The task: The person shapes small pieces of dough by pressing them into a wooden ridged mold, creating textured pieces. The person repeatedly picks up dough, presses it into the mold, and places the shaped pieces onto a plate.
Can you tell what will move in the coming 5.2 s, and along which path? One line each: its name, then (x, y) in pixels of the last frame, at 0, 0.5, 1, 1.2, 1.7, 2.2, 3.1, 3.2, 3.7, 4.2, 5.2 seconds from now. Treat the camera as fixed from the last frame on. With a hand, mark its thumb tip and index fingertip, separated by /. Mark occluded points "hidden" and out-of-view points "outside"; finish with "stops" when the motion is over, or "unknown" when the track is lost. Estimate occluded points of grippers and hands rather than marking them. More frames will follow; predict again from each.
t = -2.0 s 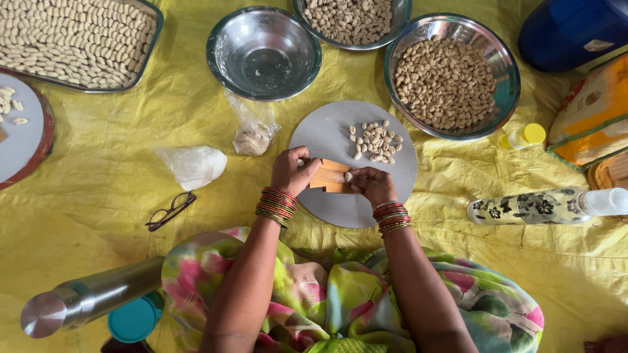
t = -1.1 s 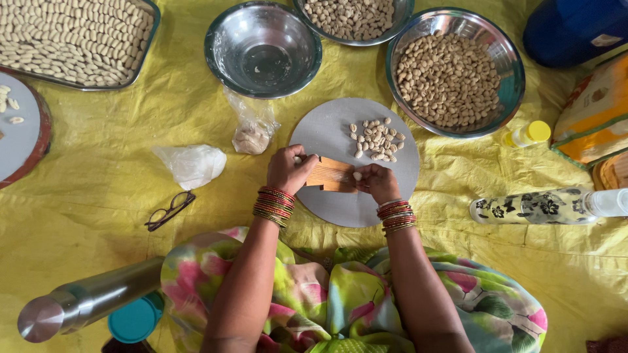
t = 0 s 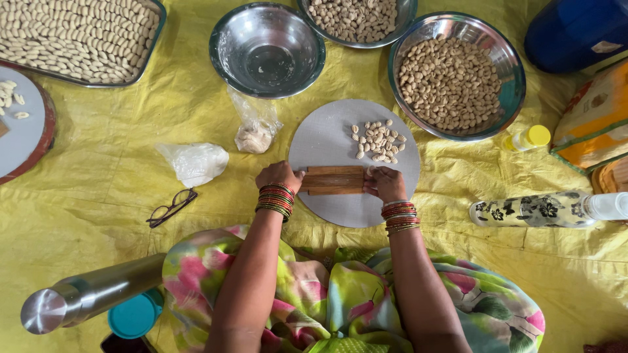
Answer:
ridged wooden mold: (333, 180) (320, 182) (320, 182) (320, 182) (320, 182) (320, 182) (320, 182) (320, 177) (337, 177) (339, 174) (366, 190)
lump of dough: hidden (306, 161) (321, 176) (324, 174) (339, 188) (330, 183) (279, 170) hidden hidden hidden hidden
small dough piece: hidden hidden hidden hidden hidden hidden hidden (355, 174) (354, 160) hidden hidden
left hand: (304, 173)/(286, 178) (320, 163)/(313, 159) (323, 155)/(327, 151) (324, 152)/(331, 145) (346, 170)/(351, 179) (333, 169)/(336, 178) (287, 171)/(287, 157) (287, 172)/(290, 165) (271, 147)/(271, 170) (308, 171)/(285, 157) (281, 169)/(272, 158)
right hand: (372, 167)/(367, 173) (381, 160)/(376, 156) (357, 167)/(355, 157) (332, 183)/(330, 165) (350, 181)/(346, 175) (345, 174)/(338, 168) (358, 172)/(356, 169) (358, 175)/(356, 169) (353, 161)/(350, 163) (346, 163)/(343, 164) (425, 148)/(418, 139)

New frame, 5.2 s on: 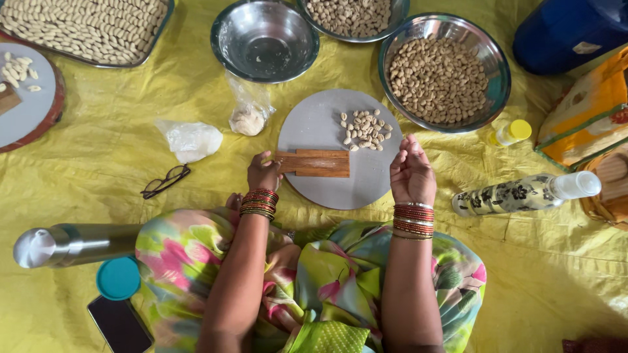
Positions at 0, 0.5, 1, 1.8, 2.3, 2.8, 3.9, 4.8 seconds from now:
small dough piece: hidden hidden (404, 157) (410, 157) (403, 157) (380, 155) (323, 174) (363, 155)
left hand: (278, 163)/(269, 152) (275, 163)/(268, 154) (282, 169)/(275, 159) (286, 171)/(281, 163) (285, 170)/(280, 164) (285, 165)/(277, 166) (297, 162)/(286, 174) (317, 176)/(318, 179)
right hand: (418, 144)/(411, 136) (440, 146)/(424, 145) (406, 158)/(416, 138) (414, 155)/(416, 150) (405, 153)/(403, 145) (381, 157)/(378, 150) (327, 175)/(325, 168) (325, 179)/(322, 169)

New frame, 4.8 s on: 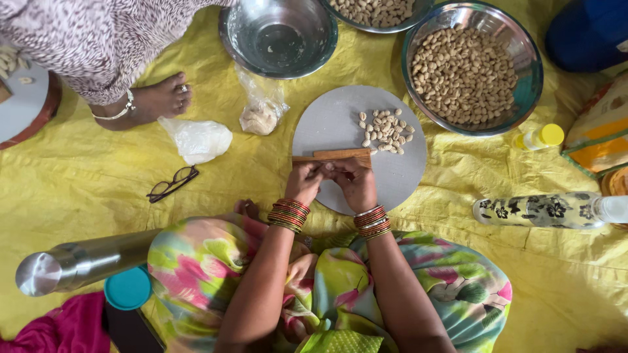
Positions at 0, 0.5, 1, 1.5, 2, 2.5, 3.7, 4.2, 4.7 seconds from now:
ridged wooden mold: (336, 158) (336, 158) (338, 163) (335, 163) (334, 164) (329, 167) (328, 169) stops
lump of dough: hidden (321, 179) (306, 182) (291, 178) (296, 180) (302, 182) (300, 186) hidden hidden
small dough piece: hidden hidden (359, 154) (362, 150) (364, 157) (347, 162) (338, 169) stops
left hand: (325, 170)/(326, 173) (327, 168)/(328, 172) (313, 160)/(313, 163) (288, 157)/(295, 156) (297, 166)/(289, 169) (311, 155)/(300, 170) (309, 157)/(304, 169) (307, 158)/(296, 172) (292, 150)/(280, 171)
right hand: (333, 174)/(331, 163) (334, 174)/(336, 166) (361, 155)/(362, 148) (371, 152)/(368, 145) (366, 155)/(365, 152) (351, 163)/(349, 158) (345, 169)/(344, 165) (349, 170)/(348, 167) (353, 170)/(349, 168)

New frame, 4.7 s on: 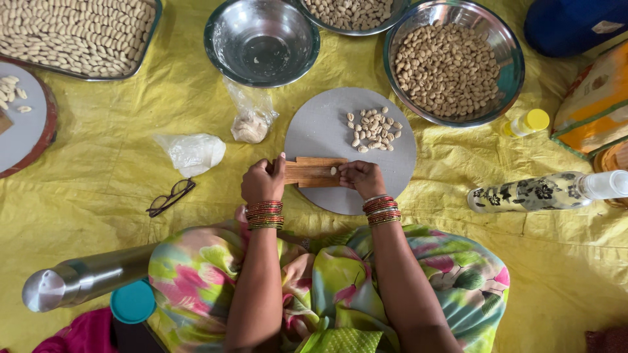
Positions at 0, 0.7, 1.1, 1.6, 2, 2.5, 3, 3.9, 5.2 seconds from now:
lump of dough: hidden hidden (294, 170) (308, 182) (319, 191) (317, 184) (316, 184) (309, 182) hidden
left hand: (283, 155)/(274, 176) (285, 170)/(268, 165) (309, 172)/(299, 149) (315, 163)/(319, 159) (322, 174)/(328, 185) (319, 171)/(321, 182) (320, 173)/(321, 159) (325, 180)/(323, 167) (286, 168)/(272, 168)
right hand: (346, 171)/(342, 169) (341, 172)/(344, 166) (363, 153)/(361, 145) (319, 183)/(315, 170) (331, 183)/(326, 176) (336, 175)/(328, 169) (363, 153)/(363, 147) (359, 152)/(356, 150) (354, 156)/(352, 152)

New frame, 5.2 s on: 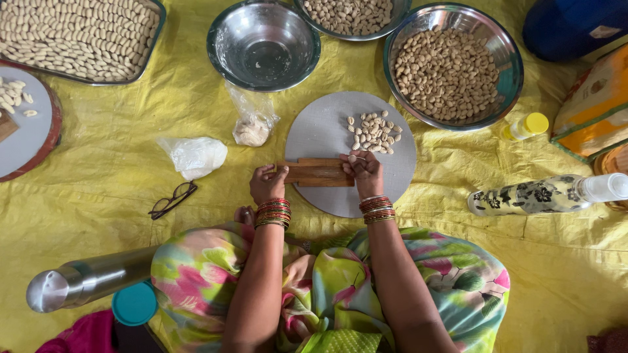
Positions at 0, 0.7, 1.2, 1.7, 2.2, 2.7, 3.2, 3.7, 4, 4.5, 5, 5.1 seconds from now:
small dough piece: (352, 158) (352, 160) (349, 158) (342, 161) (329, 167) (332, 168) (336, 169) (340, 170) (342, 170) (342, 171) hidden hidden
left hand: (287, 168)/(274, 168) (289, 155)/(281, 165) (291, 155)/(283, 165) (295, 154)/(287, 162) (297, 153)/(289, 161) (295, 154)/(286, 163) stops
right hand: (354, 157)/(352, 152) (356, 157)/(351, 156) (351, 160)/(351, 154) (346, 162)/(344, 156) (336, 171)/(332, 164) (337, 171)/(336, 165) (341, 171)/(340, 165) (345, 170)/(345, 166) (349, 170)/(349, 167) (351, 172)/(352, 170) (339, 169)/(344, 162) (339, 170)/(343, 163)

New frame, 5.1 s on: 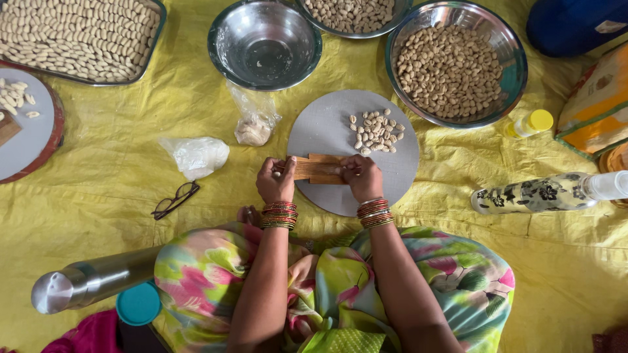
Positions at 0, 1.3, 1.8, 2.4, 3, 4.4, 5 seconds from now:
lump of dough: (277, 175) (277, 172) (305, 182) (310, 183) hidden hidden hidden
left hand: (293, 158)/(285, 166) (287, 164)/(282, 163) (319, 174)/(308, 157) (322, 176)/(324, 163) (319, 169)/(319, 179) (289, 169)/(279, 176) (305, 160)/(302, 168)
right hand: (341, 171)/(345, 164) (381, 156)/(374, 155) (384, 158)/(384, 149) (363, 158)/(367, 154) (325, 176)/(324, 167) (340, 170)/(338, 165) (337, 168)/(336, 164)

